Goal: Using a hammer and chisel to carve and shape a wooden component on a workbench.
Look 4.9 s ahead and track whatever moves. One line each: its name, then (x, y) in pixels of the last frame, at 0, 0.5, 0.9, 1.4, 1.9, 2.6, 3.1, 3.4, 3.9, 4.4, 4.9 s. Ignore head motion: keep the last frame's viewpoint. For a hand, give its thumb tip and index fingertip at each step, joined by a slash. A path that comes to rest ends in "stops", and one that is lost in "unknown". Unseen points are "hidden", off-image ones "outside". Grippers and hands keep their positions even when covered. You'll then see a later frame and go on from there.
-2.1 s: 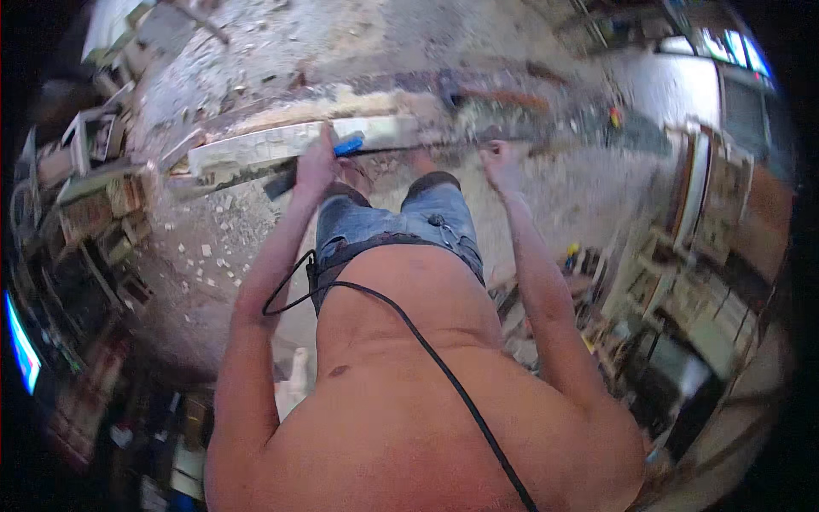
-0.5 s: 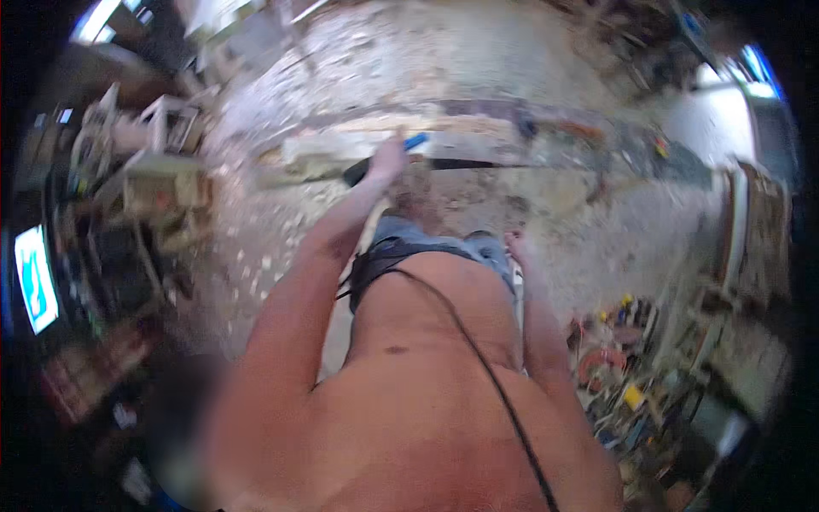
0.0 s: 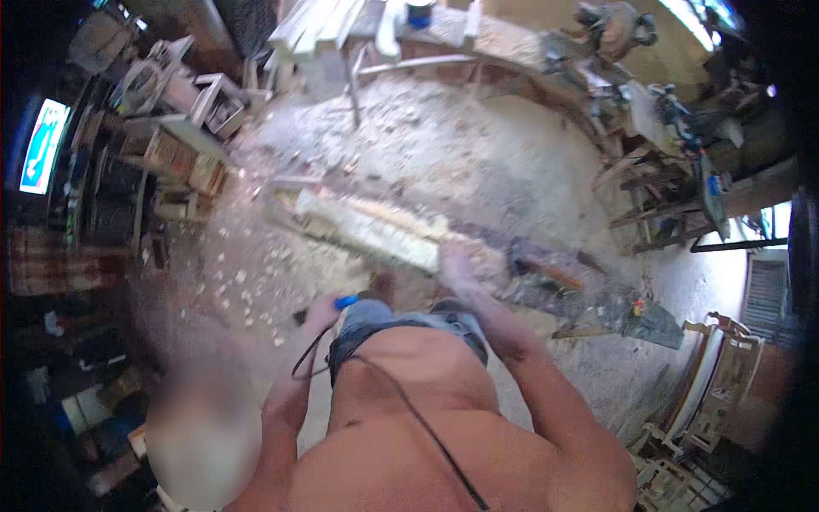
wide chisel with blue handle: (330, 307) (358, 391) (333, 318) (337, 232) (324, 273) (322, 328) (323, 278) (327, 335) (312, 310) (324, 179) (382, 241)
curved carved wooden leg: (381, 236) (410, 231) (411, 239) (436, 228) (509, 91) (508, 35) (500, 31) stops
wooden block with saw cuts: (343, 19) (343, 19) (343, 19) (343, 19) (343, 19) (343, 19) (343, 19) (351, 15) (346, 40) (369, 149) (419, 238)
left hand: (348, 304)/(345, 299) (371, 389)/(372, 396) (342, 317)/(343, 327) (348, 230)/(342, 236) (336, 273)/(334, 279) (335, 322)/(333, 331) (335, 270)/(335, 278) (340, 326)/(341, 334) (322, 302)/(323, 313) (330, 167)/(347, 178) (377, 211)/(388, 208)
right hand: (443, 268)/(449, 244) (485, 264)/(480, 237) (490, 275)/(487, 273) (498, 281)/(498, 280) (518, 150)/(514, 153) (516, 48)/(518, 72) (357, 78)/(370, 76) (334, 37)/(348, 48) (343, 80)/(345, 91) (448, 232)/(433, 241) (500, 293)/(493, 275)

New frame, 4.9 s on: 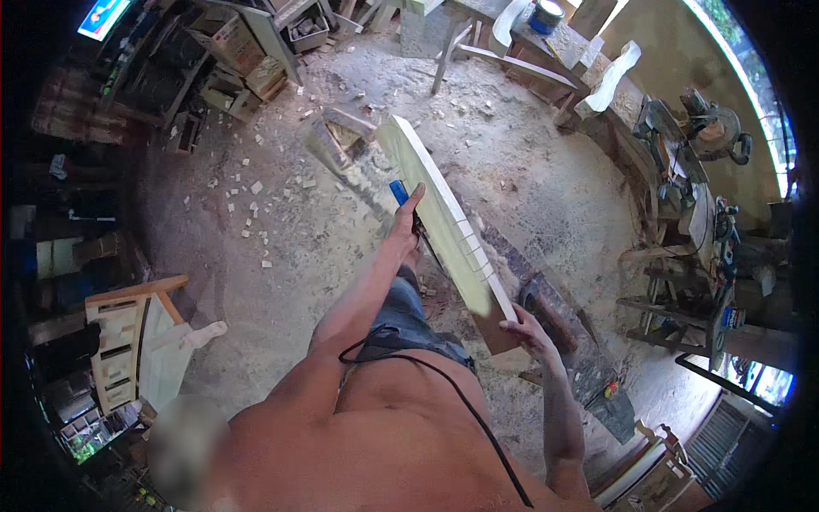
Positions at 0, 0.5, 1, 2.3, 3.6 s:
wide chisel with blue handle: (412, 218) (340, 266) (312, 352) (336, 264) (502, 299)
claw hammer with wooden handle: (549, 320) (549, 320) (549, 320) (463, 379) (452, 419)
wooden block with saw cuts: (450, 233) (431, 227) (427, 222) stops
left hand: (422, 187)/(432, 190) (353, 242)/(358, 243) (324, 337)/(324, 345) (364, 272)/(353, 261) (521, 334)/(517, 314)
right hand: (499, 323)/(500, 301) (499, 301)/(513, 269) (488, 291)/(502, 261) (446, 387)/(446, 394) (433, 422)/(430, 428)

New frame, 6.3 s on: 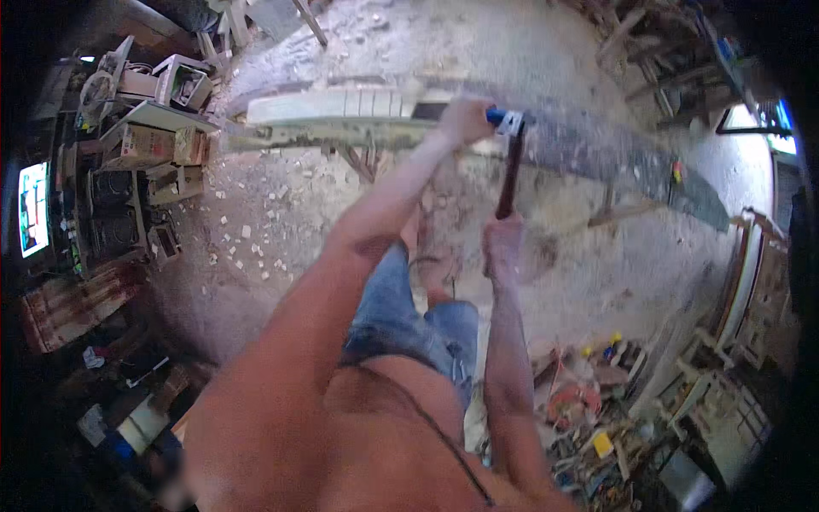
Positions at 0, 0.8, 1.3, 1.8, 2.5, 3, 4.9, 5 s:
wide chisel with blue handle: (463, 115) (449, 110) (343, 74) (471, 95) (478, 91) (473, 89) (457, 93) (454, 91)
claw hammer with wooden handle: (508, 189) (691, 251) (565, 258) (563, 256) (560, 180) (600, 174) (719, 188) (510, 152)
left hand: (500, 122)/(495, 115) (480, 117)/(474, 107) (342, 38)/(351, 52) (507, 99)/(506, 96) (509, 96)/(507, 88) (503, 85)/(500, 80) (481, 95)/(480, 92) (488, 91)/(487, 86)
right hand: (512, 208)/(519, 208) (668, 231)/(657, 228) (550, 271)/(558, 278) (544, 262)/(546, 271) (624, 160)/(617, 170) (666, 162)/(655, 159) (663, 184)/(652, 179) (542, 184)/(557, 185)

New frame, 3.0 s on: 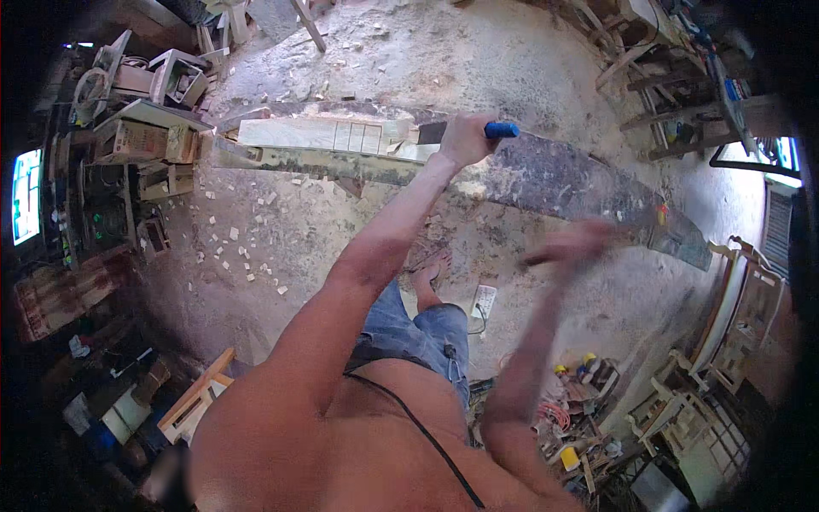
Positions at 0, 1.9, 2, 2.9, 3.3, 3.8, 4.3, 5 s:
wide chisel with blue handle: (468, 132) (452, 135) (449, 134) (455, 166) (448, 148) (445, 154) (440, 152) (440, 159)
claw hammer with wooden handle: (578, 246) (697, 272) (496, 205) (538, 298) (624, 336) (649, 341) (648, 331) (483, 274)
left hand: (499, 131)/(496, 125) (475, 139)/(474, 137) (483, 136)/(483, 132) (491, 185)/(486, 176) (486, 154)/(481, 151) (485, 161)/(477, 157) (472, 160)/(471, 151) (465, 170)/(461, 159)
right hand: (647, 242)/(636, 237) (641, 259)/(631, 252) (523, 242)/(538, 242) (523, 298)/(528, 302) (602, 298)/(598, 298) (633, 300)/(623, 304) (622, 297)/(611, 290) (484, 259)/(487, 258)

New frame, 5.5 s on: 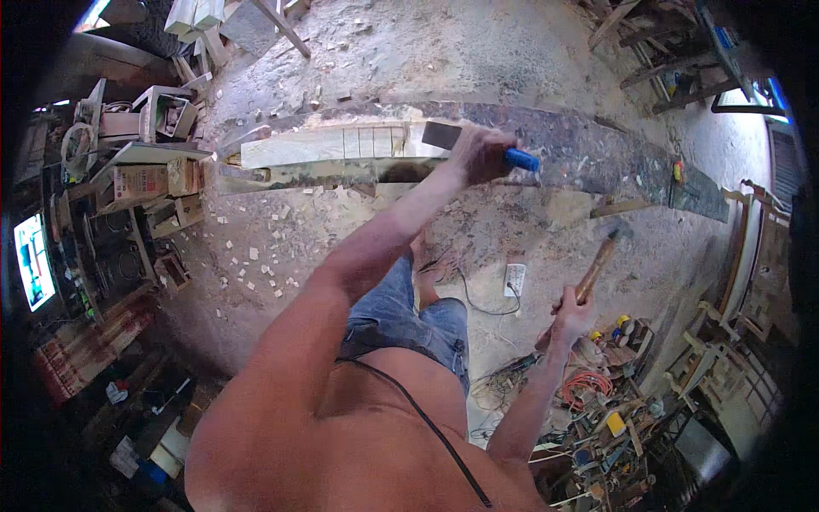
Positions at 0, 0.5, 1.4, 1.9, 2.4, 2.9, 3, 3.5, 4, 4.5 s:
wide chisel with blue handle: (480, 147) (463, 125) (394, 97) (447, 141) (438, 142) (446, 137) (445, 138) (445, 141) (446, 139) (457, 142)
claw hammer with wooden handle: (585, 285) (541, 226) (646, 229) (639, 207) (518, 178) (513, 189) (523, 193) (526, 201) (506, 207) (551, 235)
left hand: (516, 145)/(512, 144) (490, 125)/(484, 119) (422, 88)/(410, 82) (483, 137)/(477, 132) (493, 129)/(485, 124) (484, 132)/(477, 129) (479, 138)/(473, 136) (477, 146)/(472, 141) (478, 138)/(472, 135) (489, 139)/(484, 137)
right hand: (570, 284)/(571, 288) (610, 231)/(614, 220) (626, 213)/(620, 219) (624, 219)/(627, 222) (556, 200)/(554, 203) (537, 206)/(534, 211) (515, 215)/(519, 224) (510, 216)/(527, 208) (492, 209)/(496, 217) (556, 219)/(551, 219)

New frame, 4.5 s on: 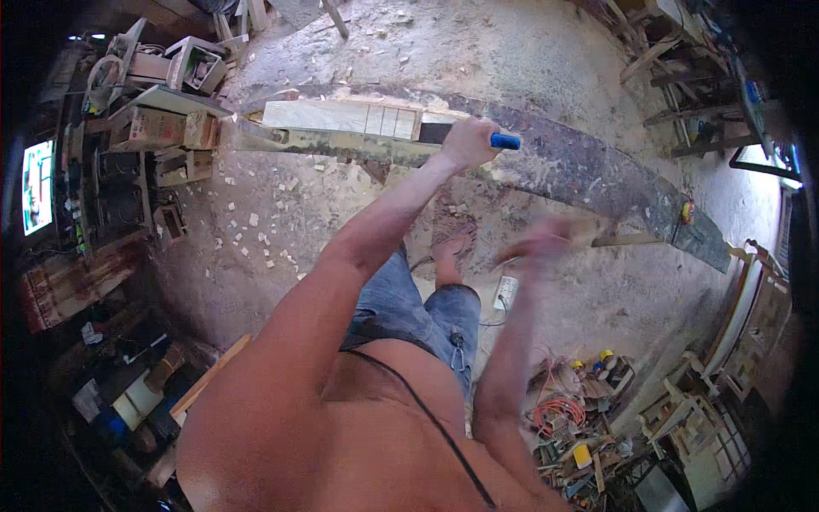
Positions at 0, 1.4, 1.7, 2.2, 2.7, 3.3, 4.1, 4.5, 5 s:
wide chisel with blue handle: (470, 137) (470, 115) (465, 123) (466, 133) (435, 123) (372, 135) (471, 135) (452, 125) (279, 127)
claw hammer with wooden handle: (548, 241) (631, 222) (536, 202) (529, 200) (511, 145) (500, 127) (553, 205) (500, 196) (495, 126)
left hand: (501, 139)/(496, 136) (500, 121)/(498, 115) (493, 126)/(488, 121) (496, 140)/(489, 134) (457, 138)/(450, 127) (412, 120)/(398, 98) (499, 145)/(496, 137) (486, 133)/(488, 127) (297, 111)/(292, 119)
right hand: (555, 224)/(550, 225) (620, 207)/(616, 215) (519, 209)/(525, 217) (507, 206)/(510, 218) (486, 144)/(501, 151) (473, 128)/(491, 141) (541, 202)/(543, 213) (499, 206)/(506, 215) (482, 130)/(506, 124)

